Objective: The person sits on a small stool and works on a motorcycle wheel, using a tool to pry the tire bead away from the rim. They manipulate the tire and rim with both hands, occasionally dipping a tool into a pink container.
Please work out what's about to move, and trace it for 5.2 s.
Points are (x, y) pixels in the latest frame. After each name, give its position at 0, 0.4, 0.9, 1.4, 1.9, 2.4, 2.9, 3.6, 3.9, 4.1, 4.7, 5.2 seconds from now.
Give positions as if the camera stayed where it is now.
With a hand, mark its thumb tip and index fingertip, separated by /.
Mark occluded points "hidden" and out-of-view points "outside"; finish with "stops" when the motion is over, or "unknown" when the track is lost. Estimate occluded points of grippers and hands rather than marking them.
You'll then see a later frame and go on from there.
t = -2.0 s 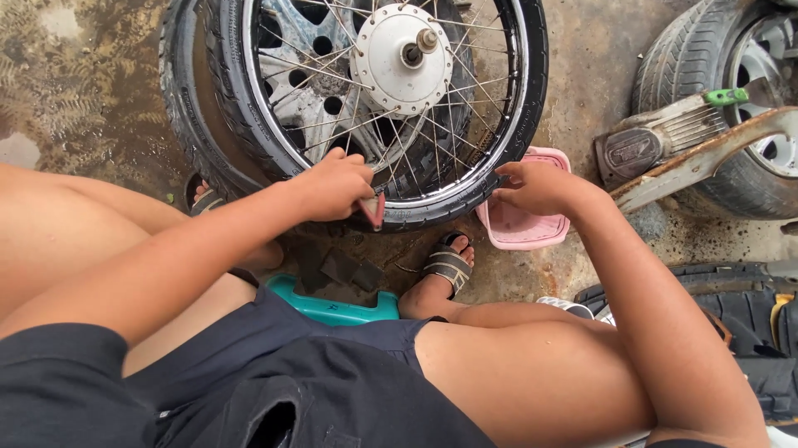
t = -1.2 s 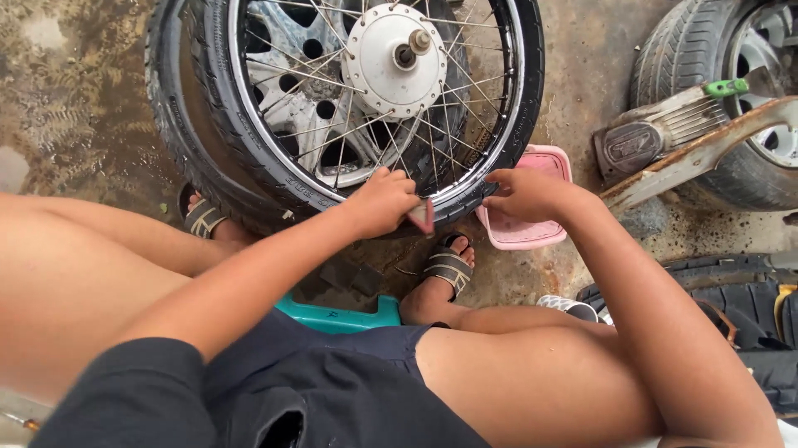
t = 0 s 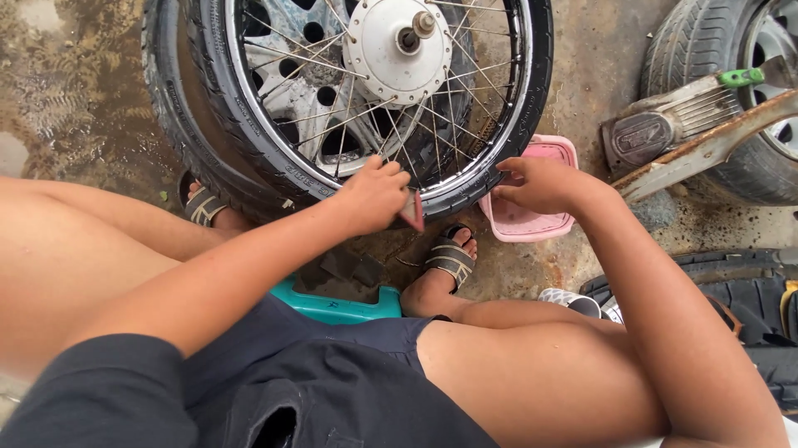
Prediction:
left hand: (399, 205)/(396, 200) (436, 238)/(404, 199) (443, 237)/(403, 202) (449, 233)/(404, 204) (446, 239)/(402, 203) (443, 238)/(403, 197) (450, 245)/(403, 220) (448, 235)/(404, 223) (452, 237)/(402, 217) (458, 241)/(404, 216) (449, 242)/(401, 212) (443, 238)/(401, 211)

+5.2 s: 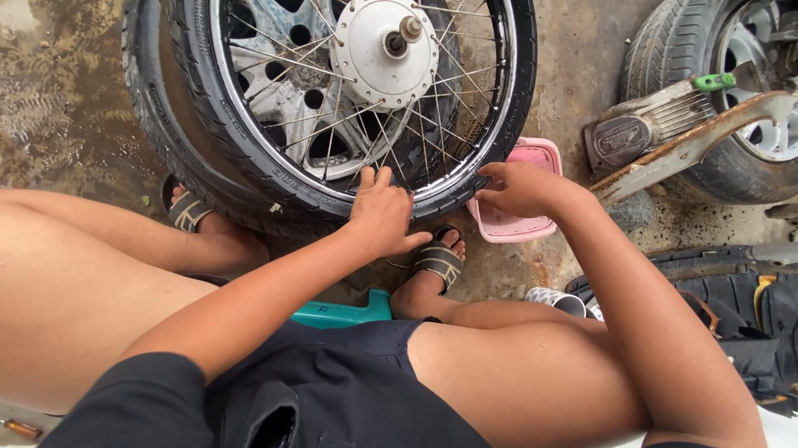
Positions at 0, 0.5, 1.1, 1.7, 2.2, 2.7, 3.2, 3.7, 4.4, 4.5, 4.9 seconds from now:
folded reddish sandpaper piece: (410, 207) (414, 195) (421, 178) (447, 196) (415, 240) (430, 197) (471, 207) (455, 227) (452, 243) (447, 238) (434, 217)
left hand: (435, 241)/(393, 214) (354, 215)/(351, 213) (426, 194)/(432, 163) (444, 203)/(436, 195) (437, 218)/(426, 230) (424, 180)/(421, 157) (446, 236)/(439, 227) (437, 210)/(437, 206) (426, 234)/(419, 222) (423, 226)/(416, 219) (348, 58)/(330, 44)
right hand: (480, 198)/(481, 178) (485, 205)/(483, 186) (428, 191)/(420, 169) (459, 210)/(467, 182) (439, 243)/(455, 210) (445, 216)/(449, 201) (470, 211)/(477, 181) (434, 221)/(442, 192) (425, 246)/(424, 222) (418, 245)/(417, 222) (440, 228)/(425, 202)

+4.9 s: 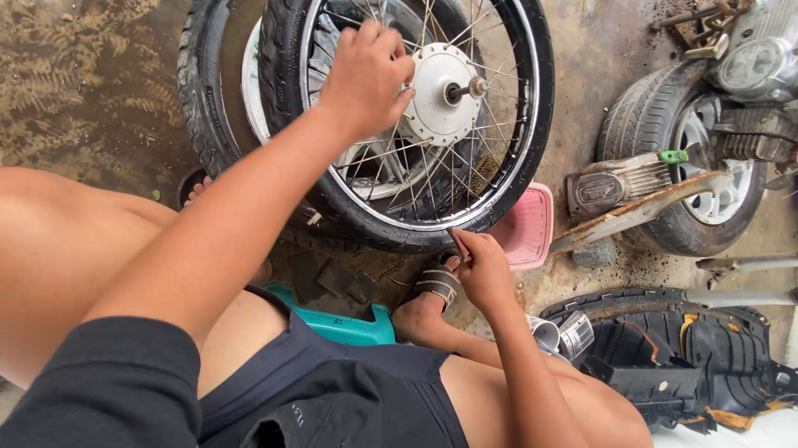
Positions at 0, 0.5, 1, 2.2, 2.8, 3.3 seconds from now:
folded reddish sandpaper piece: (459, 244) (464, 234) (454, 237) (431, 232) (423, 233) (418, 233)
left hand: (415, 97)/(400, 82) (424, 184)/(474, 135) (426, 192)/(452, 147) (426, 191)/(454, 145) (431, 189)/(459, 145) (423, 190)/(452, 150)
right hand: (464, 254)/(451, 229) (475, 241)/(454, 220) (461, 240)/(441, 223) (432, 243)/(431, 233) stops

